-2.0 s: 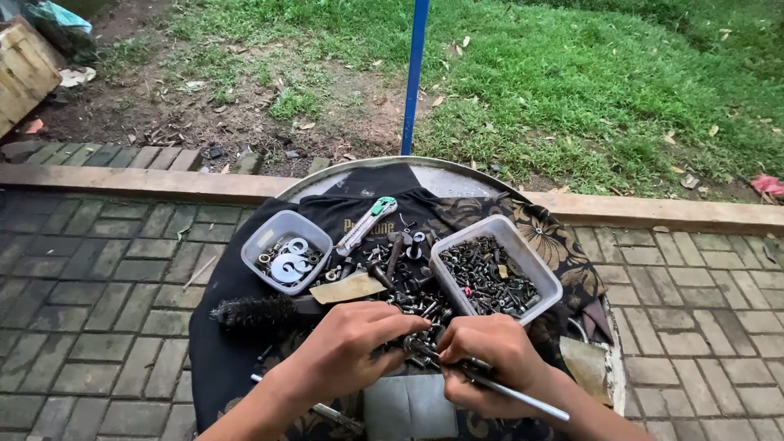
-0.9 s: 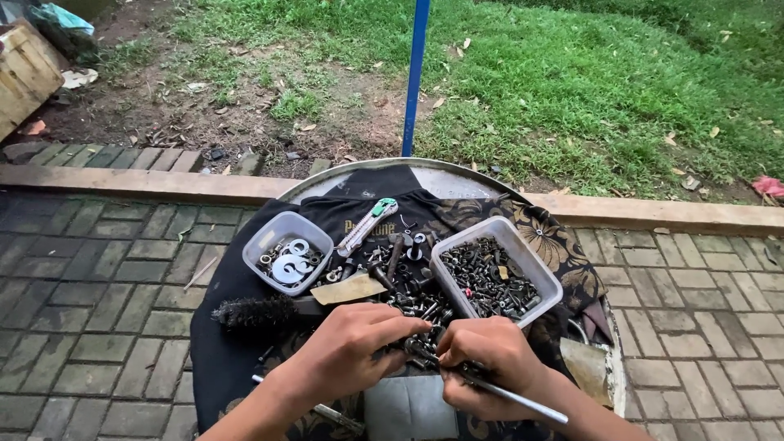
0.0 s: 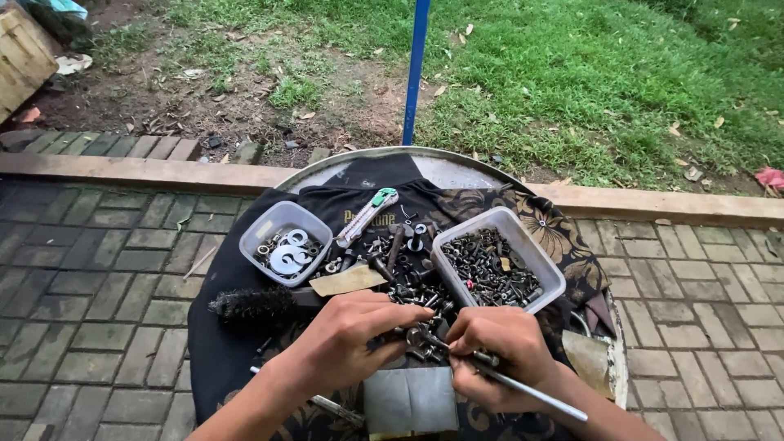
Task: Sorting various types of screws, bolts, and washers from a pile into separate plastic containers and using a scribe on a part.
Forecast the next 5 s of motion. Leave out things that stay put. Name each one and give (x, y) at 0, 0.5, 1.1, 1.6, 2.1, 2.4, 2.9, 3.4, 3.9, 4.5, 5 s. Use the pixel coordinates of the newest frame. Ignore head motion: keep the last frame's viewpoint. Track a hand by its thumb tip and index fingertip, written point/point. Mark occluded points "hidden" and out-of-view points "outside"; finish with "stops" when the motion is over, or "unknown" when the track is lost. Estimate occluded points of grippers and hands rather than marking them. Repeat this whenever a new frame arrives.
thin silver metal scribe tool: (519, 386) (516, 393) (509, 386) (509, 378) (503, 370) (515, 368) (523, 369) (530, 362) (515, 343) (485, 380) (482, 402)
dark steel bolt: (415, 337) (416, 336) (416, 344) (416, 345) (415, 348) (412, 344) (417, 342) (415, 326) (412, 376) (405, 384) (407, 383)
left hand: (409, 343)/(428, 311) (408, 342)/(431, 307) (412, 353)/(436, 322) (409, 348)/(434, 322) (419, 355)/(435, 326) (408, 352)/(430, 321) (420, 353)/(426, 328) (420, 339)/(417, 319) (411, 398)/(406, 380) (395, 395)/(395, 374) (395, 386)/(390, 376)
right hand: (459, 357)/(466, 357) (454, 358)/(464, 358) (449, 360)/(456, 357) (457, 361)/(460, 359) (448, 359)/(458, 361) (456, 343)/(463, 351) (463, 343)/(472, 346) (473, 334)/(481, 334) (441, 323)/(456, 328) (434, 377)/(449, 376) (429, 392)/(448, 395)

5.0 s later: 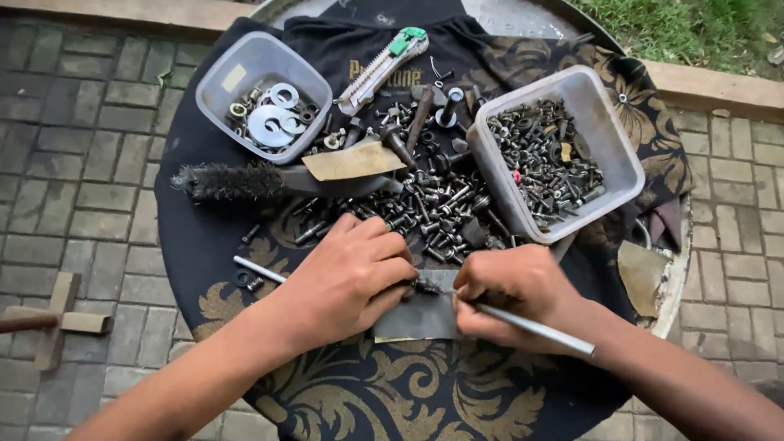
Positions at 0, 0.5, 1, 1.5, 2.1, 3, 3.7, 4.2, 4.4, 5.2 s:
thin silver metal scribe tool: (517, 321) (522, 314) (511, 314) (510, 314) (509, 307) (510, 310) (506, 305) (510, 304) (506, 303) (499, 311)
right hand: (451, 302)/(475, 308) (456, 296)/(481, 303) (456, 306)/(479, 312) (455, 308)/(469, 307) (480, 307)/(473, 313) (477, 308)/(472, 313) (476, 301)/(472, 304) (479, 297)/(465, 299) (476, 300)/(472, 303) (472, 311)/(470, 311)

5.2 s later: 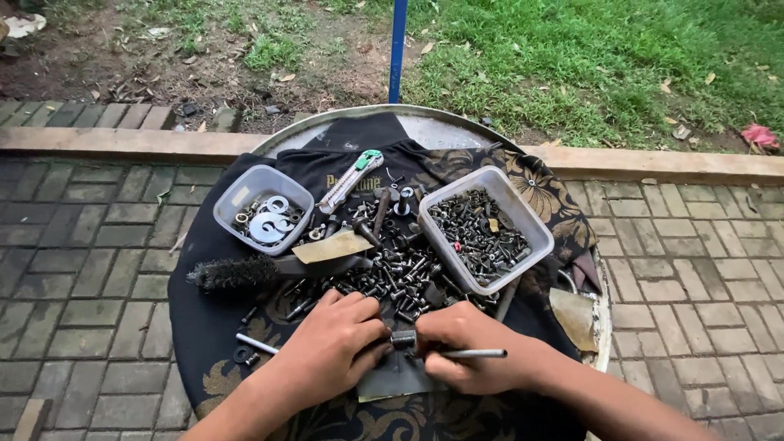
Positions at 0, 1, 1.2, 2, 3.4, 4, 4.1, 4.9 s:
thin silver metal scribe tool: (456, 354) (456, 364) (454, 366) (459, 354) (458, 359) (472, 358) (491, 342) (490, 345)
dark steel bolt: (401, 339) (400, 339) (400, 339) (399, 338) (397, 349) (393, 339) (372, 332) hidden
left hand: (392, 348)/(383, 339) (392, 348)/(378, 341) (390, 348)/(375, 344) (390, 351)/(378, 342) (391, 360)/(374, 346) (382, 350)/(368, 340) (373, 334)/(359, 328) (409, 293)/(402, 282)
right hand: (435, 357)/(433, 357) (429, 361)/(435, 358) (429, 364)/(429, 364) (431, 345)/(423, 348) (426, 355)/(415, 351) (439, 350)/(423, 347) (446, 337)/(431, 309) (450, 327)/(464, 329)

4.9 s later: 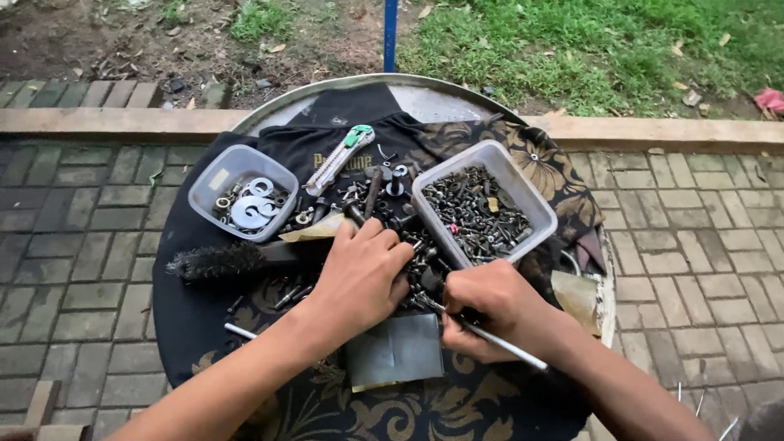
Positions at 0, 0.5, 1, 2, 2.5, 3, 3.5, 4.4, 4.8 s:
thin silver metal scribe tool: (488, 337) (487, 339) (471, 350) (453, 372) (455, 338) (456, 339) (457, 321) (453, 345) (455, 354)
small dark steel bolt: hidden hidden hidden (379, 338) (384, 342) (386, 344) (385, 340) (385, 349) (385, 353)
left hand: (403, 278)/(396, 267) (407, 299)/(394, 287) (390, 360)/(379, 344) (380, 345)/(383, 327) (382, 349)/(381, 328) (380, 349)/(380, 326) (382, 349)/(379, 328) (384, 354)/(384, 331) (388, 357)/(381, 336)
right hand: (444, 317)/(460, 320) (440, 313)/(460, 319) (429, 336)/(447, 334) (417, 360)/(436, 361) (417, 343)/(434, 345) (427, 349)/(445, 347) (423, 330)/(435, 332) (413, 346)/(429, 351) (415, 354)/(432, 357)

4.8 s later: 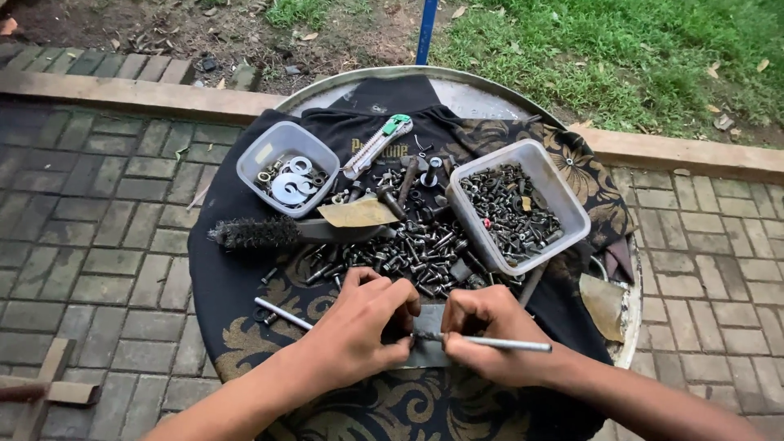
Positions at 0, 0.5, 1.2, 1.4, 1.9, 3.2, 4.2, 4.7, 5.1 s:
right hand: (443, 338)/(461, 342) (449, 340)/(467, 344) (450, 343)/(471, 343) (450, 342)/(472, 342) (444, 350)/(475, 348) (447, 340)/(470, 342) (444, 342)/(472, 347) (449, 353)/(478, 347) (449, 342)/(472, 344)

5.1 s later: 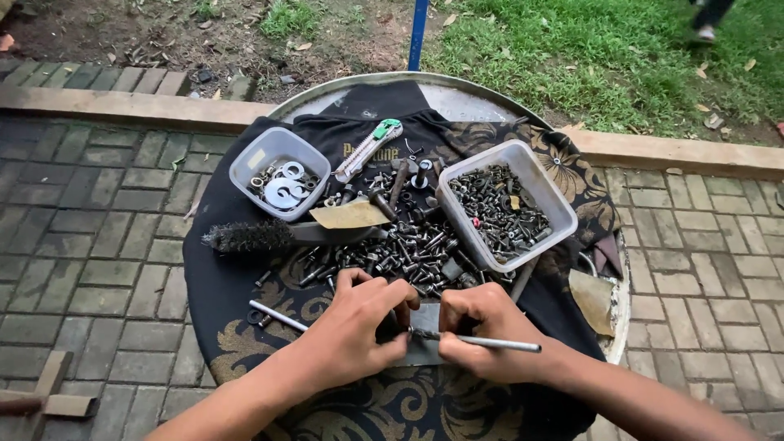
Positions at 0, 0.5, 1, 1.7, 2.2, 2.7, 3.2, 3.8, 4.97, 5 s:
thin silver metal scribe tool: (478, 341) (475, 346) (475, 358) (478, 347) (481, 337) (480, 347) stops
left hand: (409, 336)/(412, 312) (409, 338)/(406, 317) (407, 340)/(406, 317) (411, 334)/(410, 319) (406, 334)/(404, 321) (408, 333)/(399, 324) (405, 327)/(398, 321) (405, 331)/(397, 322) stops
right hand: (440, 338)/(462, 339) (439, 339)/(456, 343) (438, 350)/(467, 349) (440, 336)/(459, 337) (437, 325)/(445, 327) (429, 345)/(456, 346) (431, 342)/(458, 344) (433, 346)/(457, 347) (436, 330)/(461, 336) (437, 329)/(464, 336)

